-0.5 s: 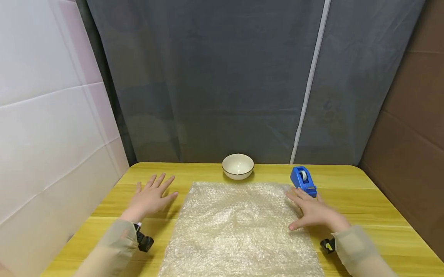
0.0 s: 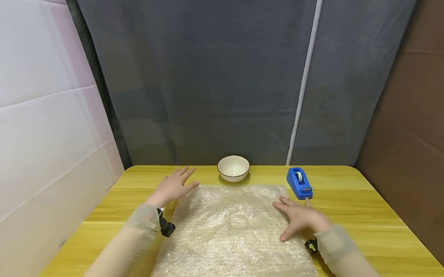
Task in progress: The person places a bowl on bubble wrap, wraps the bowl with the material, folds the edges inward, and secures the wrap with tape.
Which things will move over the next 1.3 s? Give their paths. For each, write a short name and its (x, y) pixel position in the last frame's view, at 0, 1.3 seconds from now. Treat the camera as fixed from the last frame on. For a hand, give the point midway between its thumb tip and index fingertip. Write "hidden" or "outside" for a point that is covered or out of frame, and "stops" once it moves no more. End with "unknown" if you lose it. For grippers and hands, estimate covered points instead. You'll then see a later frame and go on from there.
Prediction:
left hand: (189, 174) (215, 163)

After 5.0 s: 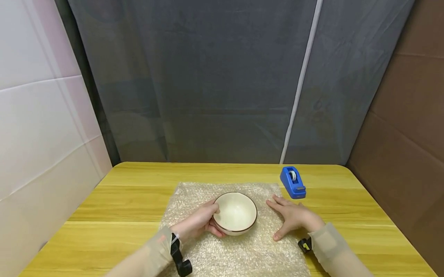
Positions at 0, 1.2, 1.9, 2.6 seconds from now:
right hand: (260, 217) (255, 192) (261, 181) (259, 180)

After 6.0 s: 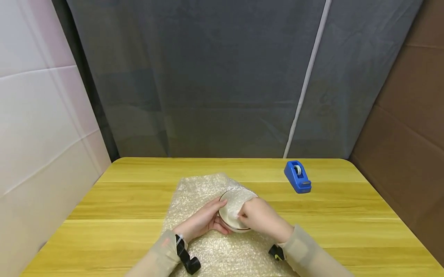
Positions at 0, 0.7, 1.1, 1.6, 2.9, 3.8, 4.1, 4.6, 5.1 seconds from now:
bubble wrap sheet: (225, 229) (225, 228) (226, 228) (226, 228) (227, 231) (216, 230) stops
left hand: (220, 199) (216, 195) (220, 201) (222, 216) (223, 219) (223, 219) (223, 219) (226, 217) (222, 219)
right hand: (231, 218) (229, 223) (228, 224) (229, 223) (264, 225) (255, 216) (252, 209) (245, 206) (244, 204)

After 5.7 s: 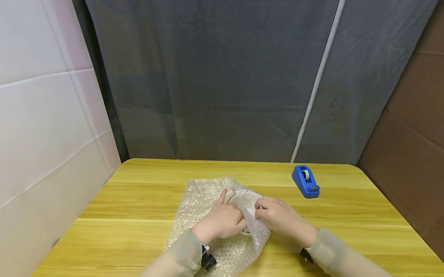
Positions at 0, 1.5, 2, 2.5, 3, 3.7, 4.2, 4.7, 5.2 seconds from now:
left hand: (231, 222) (235, 221) (227, 204) (196, 178) (187, 178) (188, 175) (196, 176) (209, 174) (229, 192)
right hand: (248, 213) (237, 223) stops

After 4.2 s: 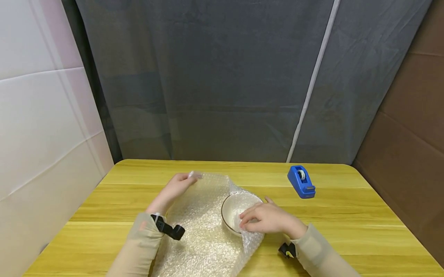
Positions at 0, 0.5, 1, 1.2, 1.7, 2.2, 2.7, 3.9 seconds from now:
bubble wrap sheet: (214, 227) (215, 227) (223, 231) (225, 233) (228, 234) stops
left hand: (191, 177) (203, 175) (223, 194) (228, 203) (234, 211) (239, 211) (239, 213) (237, 215)
right hand: (233, 225) (233, 225) (232, 225) (233, 225) (232, 225) (232, 225) (234, 217) (237, 243)

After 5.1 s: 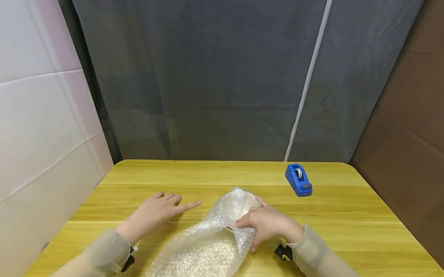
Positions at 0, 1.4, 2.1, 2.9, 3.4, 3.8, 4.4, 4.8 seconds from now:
bubble wrap sheet: (219, 235) (235, 224) (238, 220) (240, 213) (238, 213) (237, 213) (240, 212) (242, 212)
left hand: (178, 214) (227, 224) (222, 227) (222, 218) (223, 224) (229, 227) (231, 219) (228, 218)
right hand: (234, 237) (228, 233) (233, 237) (228, 220) (227, 215) (236, 217) (232, 217) (241, 215)

